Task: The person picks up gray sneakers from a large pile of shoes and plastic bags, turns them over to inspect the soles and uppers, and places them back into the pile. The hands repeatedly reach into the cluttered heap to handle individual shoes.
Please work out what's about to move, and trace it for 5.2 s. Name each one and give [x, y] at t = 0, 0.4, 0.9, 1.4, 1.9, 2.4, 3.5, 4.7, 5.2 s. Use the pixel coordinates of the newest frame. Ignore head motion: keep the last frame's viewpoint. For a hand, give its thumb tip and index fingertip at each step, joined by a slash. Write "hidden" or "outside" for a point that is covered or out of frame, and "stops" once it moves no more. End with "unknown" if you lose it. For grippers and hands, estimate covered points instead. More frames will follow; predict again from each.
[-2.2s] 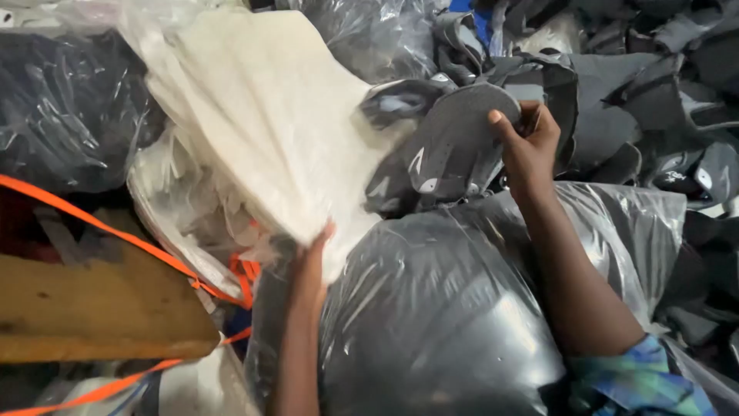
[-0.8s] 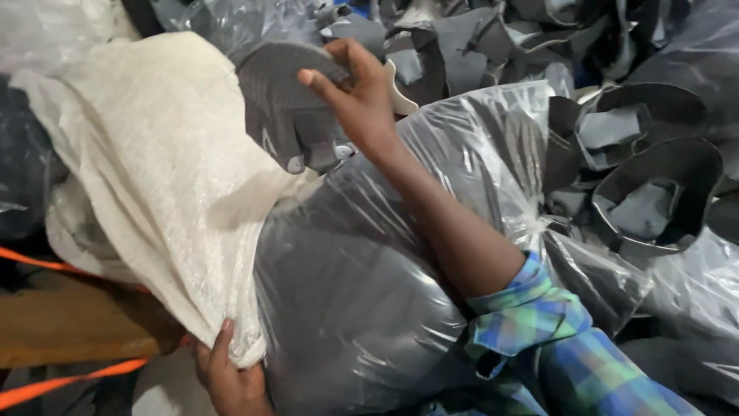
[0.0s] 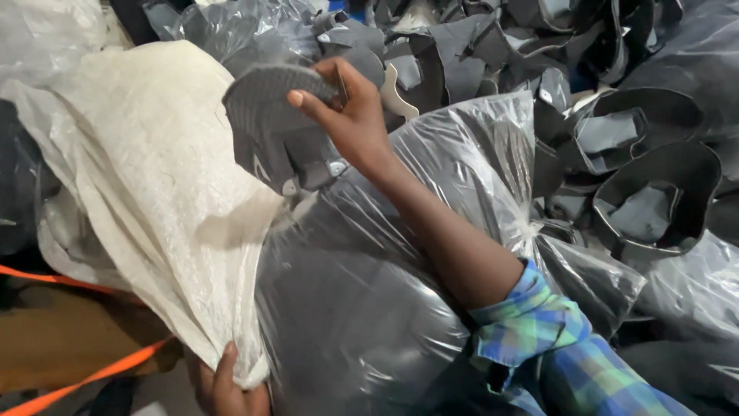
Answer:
white woven sack: [162, 185] [136, 174] [94, 158] [129, 181] [146, 215] stops
gray shoe upper with white logo: [283, 127] [286, 129] [298, 100] [312, 114] [320, 96] [346, 86] [281, 195] [329, 256] [313, 267]
metal thread snips: hidden hidden hidden hidden hidden hidden [370, 136] [416, 256] [406, 268]
dark gray fabric strip: hidden hidden hidden hidden [280, 163] [248, 152] [214, 141] stops
right hand: [293, 97]/[306, 83] [298, 99]/[312, 85] [325, 71]/[343, 66] [338, 89]/[354, 81] [351, 69]/[365, 65] [391, 62]/[406, 69] [345, 155]/[357, 155] [397, 272]/[408, 259] [400, 303]/[405, 262]

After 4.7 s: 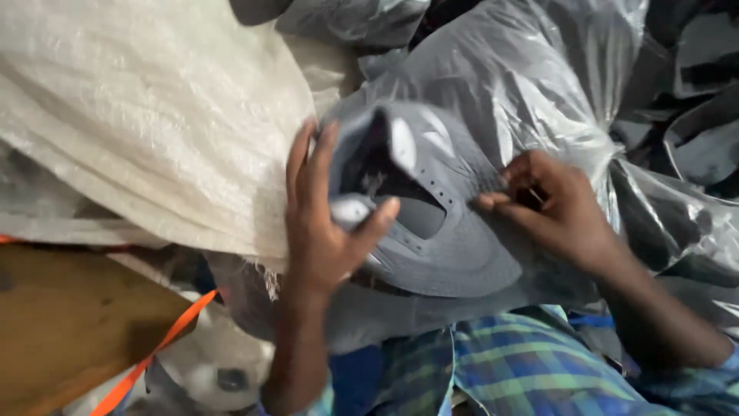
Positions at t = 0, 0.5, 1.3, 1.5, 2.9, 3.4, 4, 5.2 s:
gray shoe upper with white logo: [416, 196] [394, 209] [393, 207] [396, 208] [404, 210] [412, 203] [373, 177] [371, 216]
metal thread snips: [520, 194] [508, 210] [440, 237] [438, 238] [413, 248] [554, 163] [510, 190] [451, 262]
left hand: [396, 211]/[334, 133] [423, 261]/[441, 236] [410, 240]/[406, 234] [322, 282]/[328, 276] [380, 283]/[375, 281] [391, 208]/[303, 165] [338, 193]/[265, 176] [357, 235]/[309, 203]
right hand: [493, 213]/[504, 196] [503, 253]/[505, 201] [461, 260]/[450, 230] [456, 256]/[445, 229] [446, 263]/[427, 235] [522, 176]/[529, 134] [478, 221]/[459, 163] [458, 283]/[434, 245]

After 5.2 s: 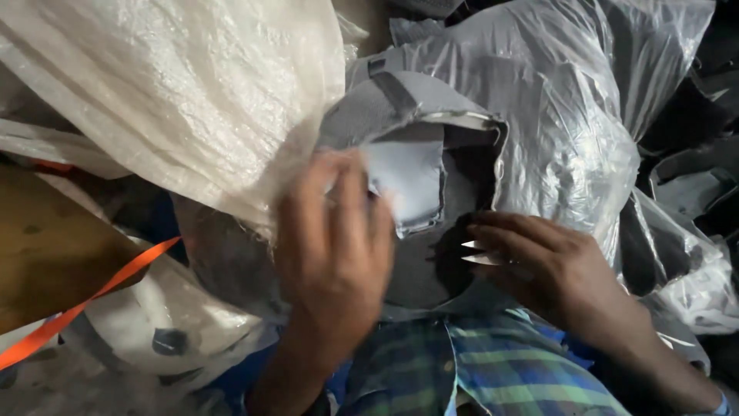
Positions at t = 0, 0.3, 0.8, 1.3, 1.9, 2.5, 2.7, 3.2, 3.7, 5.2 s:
gray shoe upper with white logo: [416, 185] [406, 188] [398, 185] [404, 183] [415, 180] [404, 194] [413, 194] [409, 194] [386, 200] [334, 223]
metal thread snips: [485, 253] [486, 261] [438, 225] [438, 223] [426, 257] [499, 175] [592, 183] [507, 191] [480, 239] [412, 196]
left hand: [398, 202]/[357, 154] [448, 216]/[425, 194] [407, 199]/[401, 197] [405, 207]/[400, 208] [87, 351]/[72, 335] [431, 216]/[420, 193] [414, 210]/[404, 193] [443, 211]/[425, 187] [379, 167]/[367, 160] [362, 270]/[369, 250]
right hand: [486, 276]/[472, 231] [496, 289]/[472, 238] [460, 250]/[458, 216] [458, 247]/[462, 224] [452, 279]/[443, 245] [502, 185]/[508, 160] [582, 188]/[573, 167] [506, 215]/[504, 178] [490, 251]/[478, 223] [440, 206]/[411, 176]

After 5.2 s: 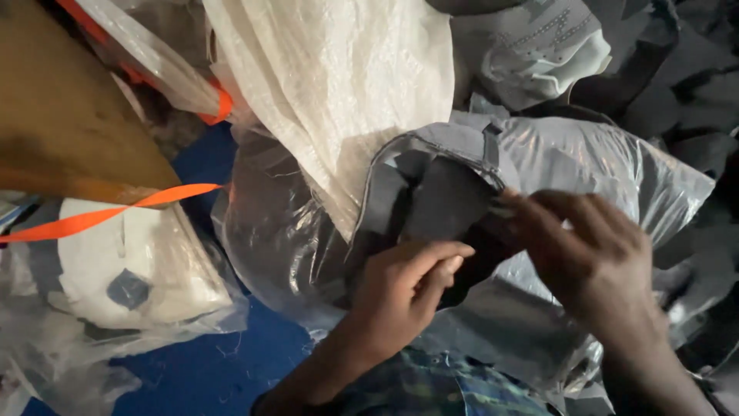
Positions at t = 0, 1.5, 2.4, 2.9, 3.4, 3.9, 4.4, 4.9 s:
gray shoe upper with white logo: [427, 208] [461, 199] [480, 208] [485, 207] [471, 193] [524, 192] [503, 171] [601, 162]
metal thread snips: [506, 210] hidden [541, 241] [617, 250] [623, 228] [562, 313] [500, 315] [722, 300]
left hand: [443, 257]/[453, 243] [490, 252]/[489, 246] [259, 221]/[264, 200] [419, 208]/[406, 166] [364, 183]/[407, 198] [442, 163]/[511, 166] [431, 139]/[498, 129] [521, 208]/[543, 137]
right hand: [524, 229]/[519, 192] [528, 291]/[536, 243] [542, 258]/[580, 185] [596, 233]/[635, 196] [600, 230]/[653, 183] [539, 327]/[551, 252] [501, 304]/[494, 260] outside/[696, 223]

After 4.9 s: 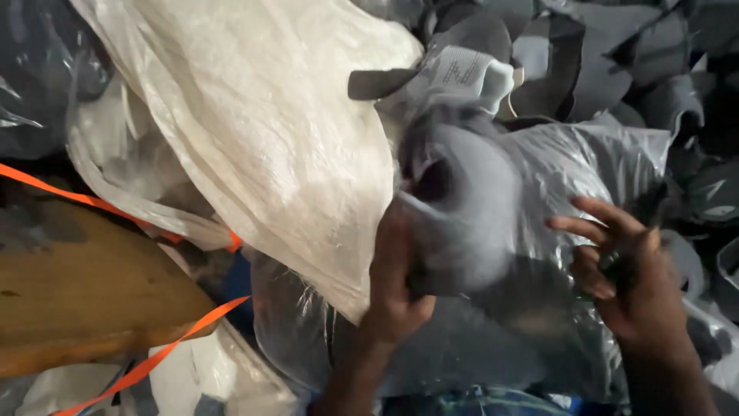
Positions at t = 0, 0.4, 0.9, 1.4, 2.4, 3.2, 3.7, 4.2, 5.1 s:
gray shoe upper with white logo: [456, 202] [451, 178] [444, 174] [448, 179] [405, 182] [550, 176] hidden hidden hidden
light gray patterned shoe upper: [456, 83] [456, 83] [456, 83] [456, 83] [456, 83] [456, 83] [456, 83] [456, 83] [460, 119]
metal thread snips: [618, 263] [533, 217] [530, 199] [530, 168] [547, 181] [638, 200] hidden hidden hidden
left hand: [424, 258]/[403, 205] [431, 204]/[443, 168] [391, 172]/[390, 157] [370, 185]/[378, 161] [353, 179]/[354, 165] [396, 167]/[393, 144] [386, 176]/[386, 158] [393, 184]/[398, 165] [409, 201]/[388, 158]
right hand: [610, 224]/[570, 207] [541, 175]/[500, 182] [500, 205]/[502, 197] [507, 190]/[498, 181] [523, 168]/[506, 170] [603, 207]/[586, 188] unknown

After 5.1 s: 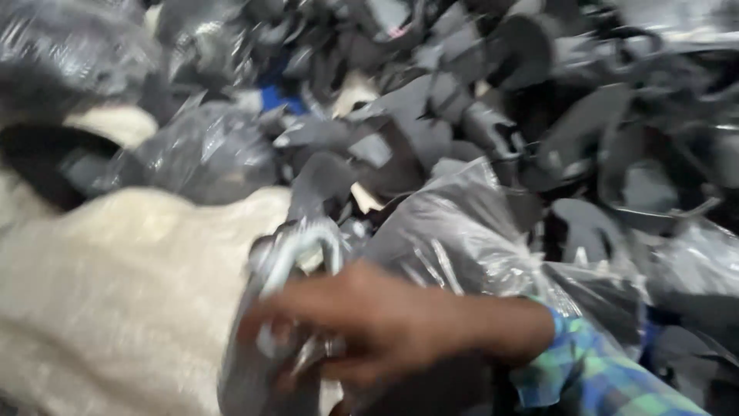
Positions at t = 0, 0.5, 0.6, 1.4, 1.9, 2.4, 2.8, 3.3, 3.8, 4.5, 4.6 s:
light gray patterned shoe upper: [283, 318] [344, 354] [358, 389] [362, 344] [374, 352] [273, 369] [223, 338] [243, 383] outside outside outside
metal thread snips: hidden [403, 290] [394, 336] [424, 331] [445, 321] [446, 323] [445, 325] [443, 322] [434, 306] [341, 213] [358, 221]
dark gray shoe upper with white logo: [320, 187] [320, 187] [320, 187] [320, 187] [320, 187] [320, 187] [320, 187] [320, 187] [320, 187] [294, 255] [295, 307]
left hand: [308, 383]/[278, 347] outside outside [397, 390]/[364, 361] outside/[272, 415] outside/[211, 399] [247, 410]/[255, 384] outside/[294, 409] outside [304, 349]/[261, 333] [306, 343]/[274, 365]
right hand: [304, 379]/[260, 330] [369, 320]/[352, 257] [383, 363]/[368, 308] [409, 363]/[395, 288] [431, 360]/[407, 277] [425, 349]/[403, 297] [426, 349]/[411, 325] [424, 345]/[412, 326] [426, 329]/[416, 325] [316, 231]/[326, 227] [335, 247]/[368, 243]

